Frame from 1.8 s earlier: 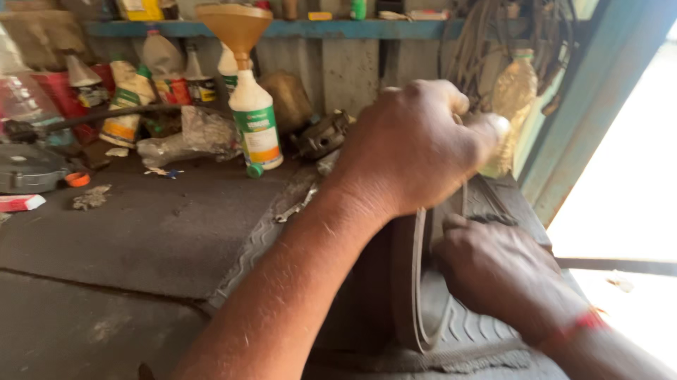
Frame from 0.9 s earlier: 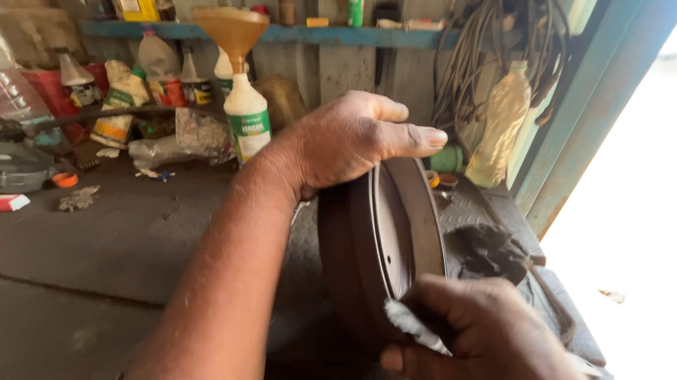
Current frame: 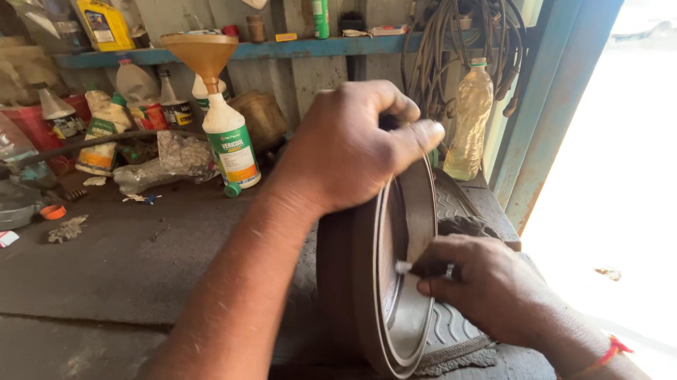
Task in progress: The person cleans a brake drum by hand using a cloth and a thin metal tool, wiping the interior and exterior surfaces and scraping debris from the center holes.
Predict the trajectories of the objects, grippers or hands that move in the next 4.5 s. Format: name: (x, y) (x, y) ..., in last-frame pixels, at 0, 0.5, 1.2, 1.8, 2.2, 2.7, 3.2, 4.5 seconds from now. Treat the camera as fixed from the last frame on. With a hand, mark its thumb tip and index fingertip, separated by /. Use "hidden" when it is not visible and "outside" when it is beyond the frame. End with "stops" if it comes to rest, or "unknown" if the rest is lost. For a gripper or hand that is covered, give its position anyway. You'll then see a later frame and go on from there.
rusty metal brake drum: (378, 253) (368, 255) (368, 255) (368, 249) (366, 256) (366, 254) (368, 262) (361, 246)
black cloth rag: (463, 229) (463, 229) (463, 229) (463, 229) (463, 229) (463, 229) (439, 259) hidden
long thin metal blade: (444, 271) (571, 309) (565, 285) (572, 290) (461, 233) (580, 212) hidden (480, 220)
left hand: (439, 128)/(414, 127) (436, 126)/(407, 141) (438, 128)/(414, 138) (434, 139)/(414, 145) (431, 145)/(411, 150) (437, 140)/(408, 149) (437, 135)/(407, 162) (395, 134)/(404, 137)
right hand: (418, 287)/(420, 273) (409, 331)/(410, 333) (411, 298)/(416, 302) (416, 295)/(423, 298) (443, 235)/(438, 215) (455, 189)/(443, 183) (446, 206)/(438, 190) (381, 291)/(393, 288)

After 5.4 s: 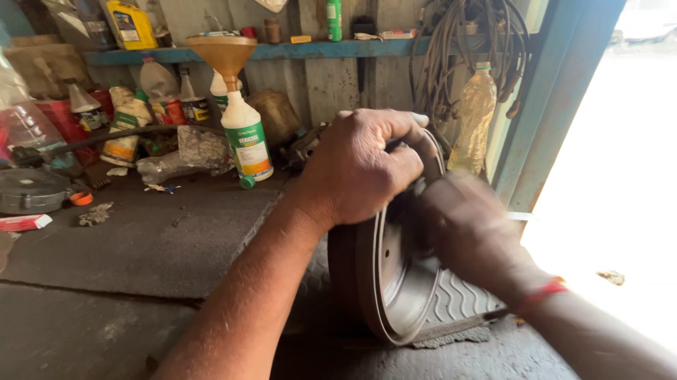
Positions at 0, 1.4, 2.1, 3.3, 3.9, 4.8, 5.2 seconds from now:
rusty metal brake drum: (383, 241) (384, 222) (386, 219) (378, 224) stops
black cloth rag: (413, 222) (423, 207) (394, 262) (412, 190) (387, 280) (384, 276) (385, 275)
left hand: (412, 154)/(427, 152) (453, 147)/(420, 107) (412, 144)/(408, 107) (407, 145)/(405, 113) (406, 144)/(402, 114) stops
right hand: (427, 212)/(426, 214) (373, 212)/(371, 208) (416, 289)/(395, 272) (448, 217)/(420, 212) (379, 280)/(362, 281) (383, 281)/(366, 284) (380, 280)/(367, 284)

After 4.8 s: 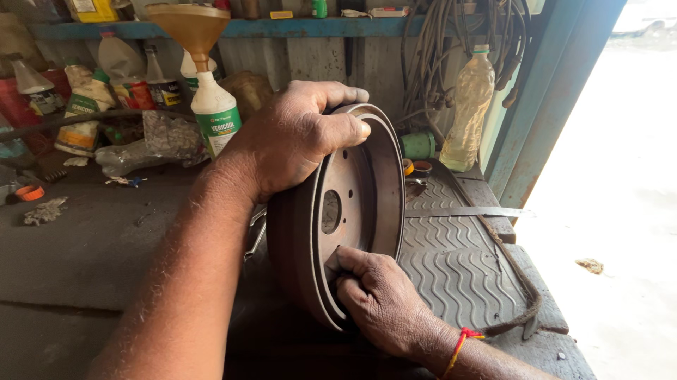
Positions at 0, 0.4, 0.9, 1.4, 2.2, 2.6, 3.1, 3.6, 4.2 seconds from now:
rusty metal brake drum: (336, 216) (337, 217) (337, 216) (339, 215) (338, 214) (339, 214) (337, 210) (375, 202) (349, 216)
black cloth rag: (333, 278) (333, 277) (331, 275) (329, 277) (328, 280) (331, 276) hidden hidden (357, 319)
left hand: (361, 133)/(361, 99) (361, 132)/(362, 97) (359, 131)/(360, 97) (362, 130)/(364, 99) (359, 129)/(365, 103) (361, 132)/(363, 97) (361, 125)/(364, 97) (417, 93)/(378, 76) (381, 130)/(385, 136)
right hand: (347, 280)/(331, 283) (344, 280)/(332, 284) (347, 279)/(330, 283) (347, 279)/(329, 279) (348, 281)/(331, 280) (348, 280)/(331, 280) (292, 334)/(302, 281) (376, 208)/(357, 198) (331, 282)/(338, 292)

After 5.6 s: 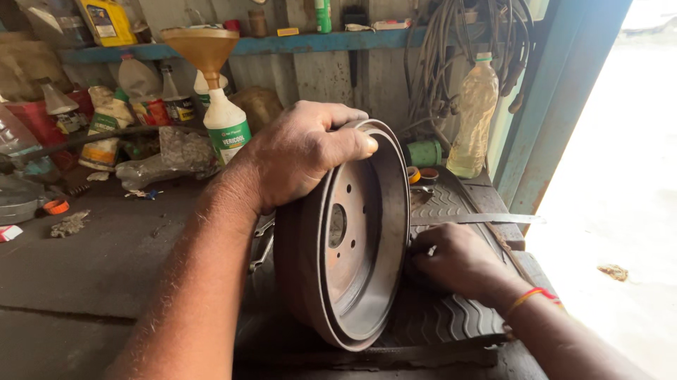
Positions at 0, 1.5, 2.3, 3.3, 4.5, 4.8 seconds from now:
rusty metal brake drum: (343, 232) (356, 235) (349, 242) (342, 242) (359, 240) (358, 240)
black cloth rag: (421, 272) (424, 201) (424, 219) stops
long thin metal blade: (474, 218) (581, 281) (565, 267) (614, 308) (502, 267) (503, 265)
left hand: (366, 146)/(371, 147) (403, 138)/(377, 163) (395, 139)/(379, 147) (399, 145)/(382, 154) (424, 153)/(408, 157) (411, 155)/(394, 166)
right hand: (419, 263)/(412, 251) (468, 203)/(468, 193) (446, 246)/(428, 244) (502, 296)/(457, 278) (397, 278)/(406, 282) (394, 275)/(393, 275)

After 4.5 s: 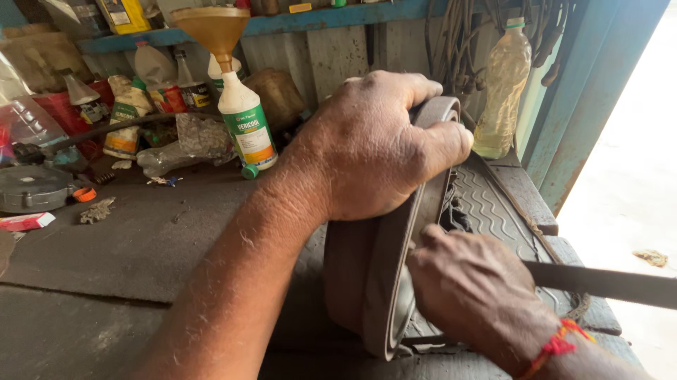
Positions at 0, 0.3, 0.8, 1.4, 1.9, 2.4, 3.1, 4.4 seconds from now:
rusty metal brake drum: (383, 237) (382, 239) (383, 242) (390, 247) (383, 246) (374, 237) (368, 249) (363, 244)
long thin metal blade: (566, 278) (568, 277) (575, 294) (571, 296) (590, 282) (601, 276) (483, 204) (500, 271)
left hand: (461, 137)/(438, 142) (448, 140)/(424, 153) (445, 154)/(425, 89) (447, 177)/(432, 91) (435, 157)/(416, 90) (408, 144)/(386, 87) (423, 198)/(406, 179) (399, 161)/(420, 141)
right hand: (420, 273)/(430, 277) (417, 270)/(416, 270) (414, 297)/(414, 299) (394, 320)/(391, 317) (436, 252)/(427, 230) (444, 228)/(452, 205) (448, 197)/(461, 169) (419, 249)/(430, 223)

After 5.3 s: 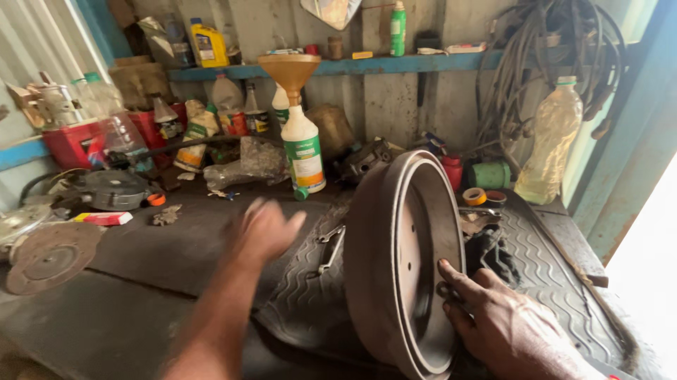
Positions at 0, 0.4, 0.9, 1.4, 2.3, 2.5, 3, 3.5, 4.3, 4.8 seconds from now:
rusty metal brake drum: (404, 262) (403, 258) (410, 259) (421, 282) (430, 279) (435, 273) (426, 278) (427, 279) (433, 265) (433, 268)
long thin metal blade: (529, 332) (447, 289) (456, 296) (530, 245) outside (646, 277) (598, 219) (614, 216) (638, 268) (576, 215)
left hand: (299, 217)/(274, 215) (294, 271)/(297, 261) (398, 130)/(391, 107) (498, 197)/(445, 133) (494, 211)/(468, 128) (493, 214)/(472, 127) (487, 219)/(474, 144) (485, 221)/(474, 154) (465, 202)/(451, 149) (466, 197)/(461, 153)
right hand: (448, 305)/(446, 262) (449, 305)/(444, 262) (454, 309)/(445, 264) (512, 263)/(529, 249) (557, 258)/(569, 244) (570, 256)/(567, 257) (542, 230)/(523, 222) (517, 246)/(511, 233) (498, 263)/(490, 256) (502, 294)/(487, 298)

